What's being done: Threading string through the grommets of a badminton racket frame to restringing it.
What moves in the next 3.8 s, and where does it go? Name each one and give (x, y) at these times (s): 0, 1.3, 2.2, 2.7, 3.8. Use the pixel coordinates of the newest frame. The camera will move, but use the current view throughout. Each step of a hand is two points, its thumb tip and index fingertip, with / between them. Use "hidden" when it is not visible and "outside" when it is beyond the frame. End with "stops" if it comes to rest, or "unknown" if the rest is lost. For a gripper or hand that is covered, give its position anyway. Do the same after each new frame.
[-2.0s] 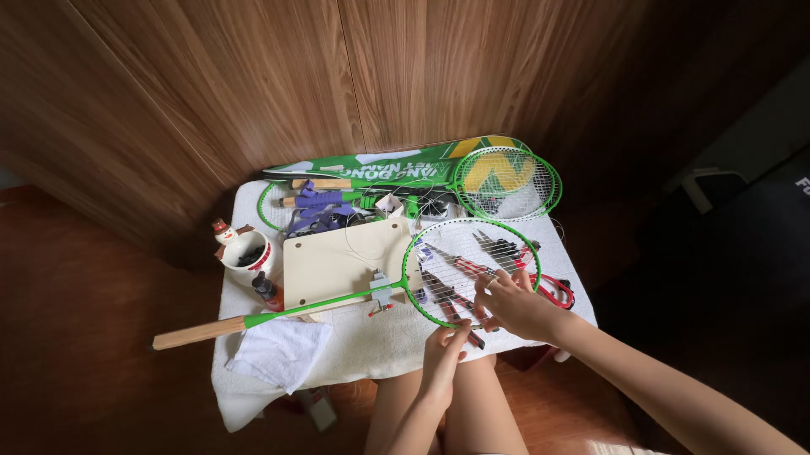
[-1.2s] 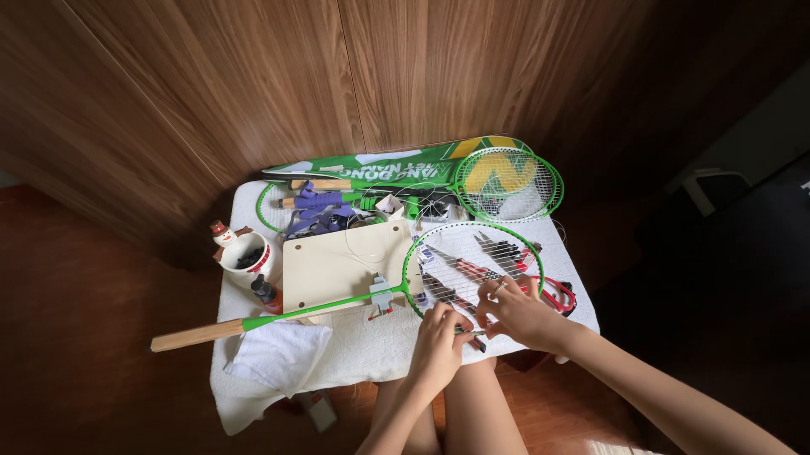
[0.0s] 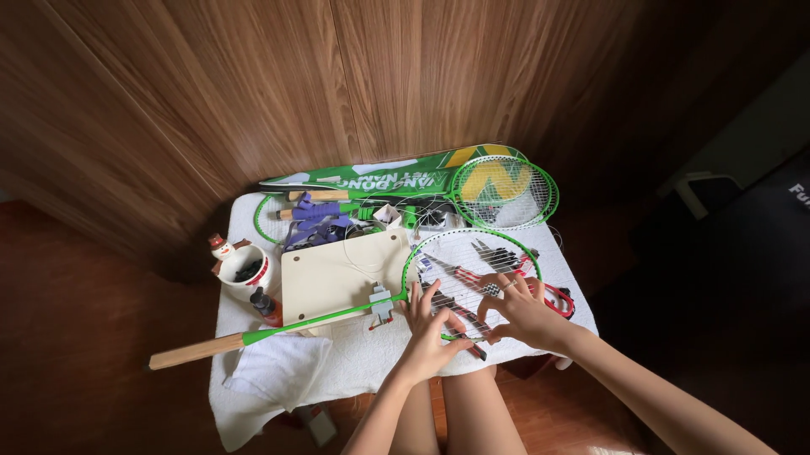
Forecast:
thin white racket string: (468, 324) (468, 318) (467, 316) (465, 306) (448, 295)
left hand: (472, 344)/(455, 333) (472, 342)/(456, 325) (473, 344)/(458, 315) (461, 310)/(450, 308) (439, 290)/(447, 323)
right hand: (488, 342)/(480, 317) (486, 337)/(481, 304) (487, 346)/(484, 302) (485, 344)/(477, 299) (541, 252)/(524, 247)

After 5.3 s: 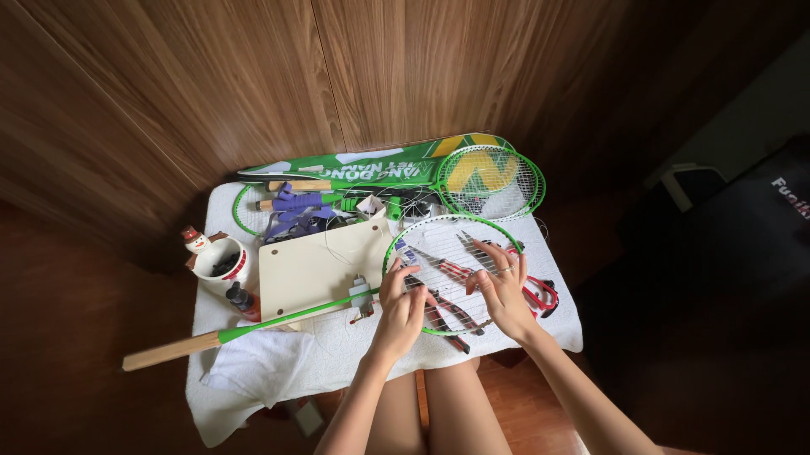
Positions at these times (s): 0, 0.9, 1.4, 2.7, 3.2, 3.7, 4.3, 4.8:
thin white racket string: (443, 288) (442, 290) (446, 288) (442, 284) (444, 283) (446, 280) (431, 275) (437, 274)
left hand: (421, 287)/(430, 306) (423, 289)/(431, 318) (429, 296)/(436, 301) (420, 278)/(426, 290) (424, 290)/(428, 301) (434, 281)/(432, 299) (412, 268)/(429, 301) (414, 268)/(431, 302)
right hand: (479, 275)/(471, 295) (461, 289)/(459, 291) (467, 284)/(470, 291) (460, 281)/(461, 288) (465, 282)/(466, 290) (472, 276)/(463, 290) (492, 251)/(476, 265) (459, 265)/(465, 284)

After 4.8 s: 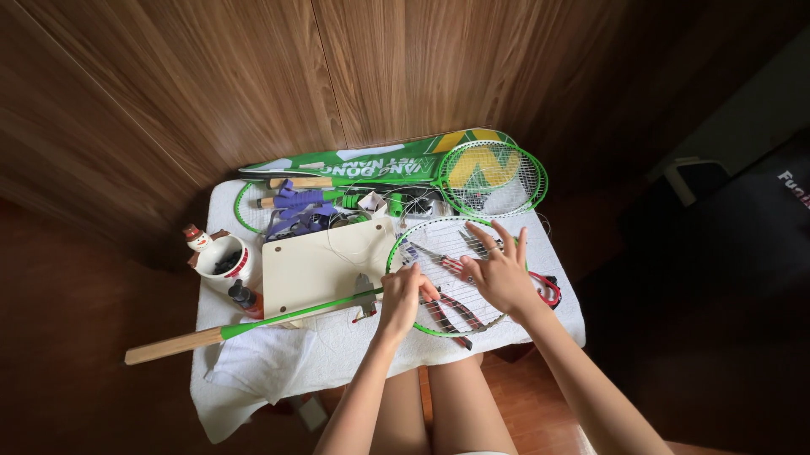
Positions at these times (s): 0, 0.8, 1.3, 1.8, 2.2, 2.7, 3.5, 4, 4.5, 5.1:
thin white racket string: (438, 270) (432, 267) (430, 266) (429, 264) (438, 263) (437, 266) (437, 265) (429, 262) (417, 260) (428, 257)
left hand: (415, 265)/(432, 299) (414, 259)/(433, 294) (402, 258)/(425, 296) (406, 258)/(427, 291) (423, 263)/(432, 270) (417, 262)/(430, 290) (426, 270)/(435, 278) (414, 261)/(422, 288) (406, 257)/(419, 288) (411, 258)/(426, 284)
right hand: (461, 261)/(467, 280) (484, 240)/(470, 258) (478, 251)/(462, 270) (454, 261)/(460, 271) (468, 246)/(466, 272) (478, 249)/(462, 259) (453, 252)/(454, 271) (472, 241)/(459, 253) (482, 241)/(480, 220) (455, 251)/(461, 264)

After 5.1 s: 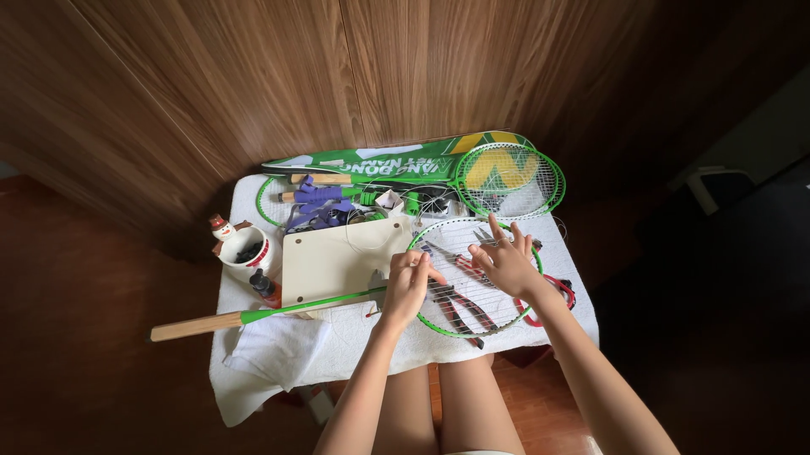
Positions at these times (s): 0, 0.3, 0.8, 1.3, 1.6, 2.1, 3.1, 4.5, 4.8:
thin white racket string: (443, 257) (445, 256) (431, 248) (422, 246) (424, 246) (433, 247) (423, 244) stops
left hand: (426, 256)/(440, 282) (429, 261)/(436, 268) (420, 246)/(428, 278) (406, 241)/(420, 278) (411, 242)/(423, 278) (427, 248)/(433, 270) (408, 239)/(418, 273) (411, 236)/(429, 272) (409, 236)/(430, 271)
right hand: (470, 251)/(475, 265) (479, 239)/(482, 265) (498, 232)/(482, 242) (491, 246)/(481, 259) (482, 247)/(481, 265) (501, 223)/(488, 221) (474, 251)/(471, 259) (477, 241)/(473, 253) (474, 244)/(473, 259)

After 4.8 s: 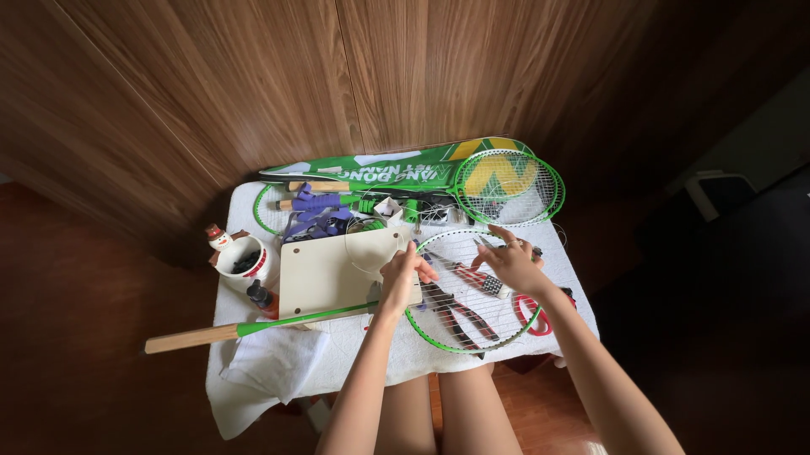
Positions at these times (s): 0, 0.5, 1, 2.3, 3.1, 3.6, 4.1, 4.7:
left hand: (411, 245)/(431, 279) (425, 252)/(439, 270) (425, 249)/(433, 277) (426, 251)/(436, 260) (421, 250)/(433, 270) (418, 249)/(427, 271) (416, 247)/(429, 271) (433, 249)/(436, 255)
right hand: (475, 252)/(474, 266) (493, 236)/(483, 264) (490, 239)/(477, 259) (493, 230)/(480, 258) (519, 242)/(511, 245) (519, 243)/(515, 244) (466, 252)/(467, 259) (467, 236)/(473, 255)

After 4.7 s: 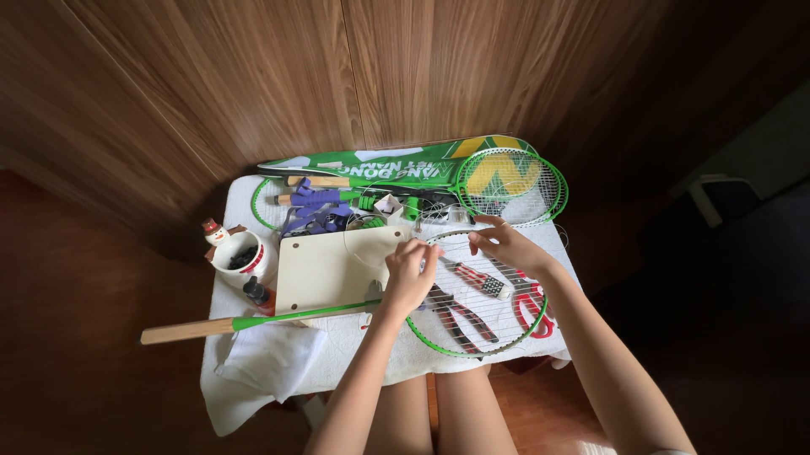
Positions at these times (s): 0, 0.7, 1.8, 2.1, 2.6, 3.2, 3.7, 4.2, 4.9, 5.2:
thin white racket string: (439, 245) (434, 238) (441, 240) (444, 229) (437, 228) (435, 229) (443, 231) stops
left hand: (435, 248)/(438, 255) (428, 239)/(428, 271) (436, 242)/(442, 250) (448, 227)/(449, 253) (435, 225)/(440, 258) (429, 225)/(439, 259) (428, 227)/(439, 258) (429, 231)/(438, 257) (432, 232)/(439, 261) (433, 232)/(439, 248)
right hand: (470, 236)/(475, 256) (495, 235)/(485, 218) (480, 238)/(486, 220) (481, 241)/(477, 235) (513, 240)/(506, 253) (522, 237)/(510, 248) (489, 225)/(487, 228) (483, 236)/(486, 230) (470, 256)/(476, 243) (467, 250)/(468, 244)

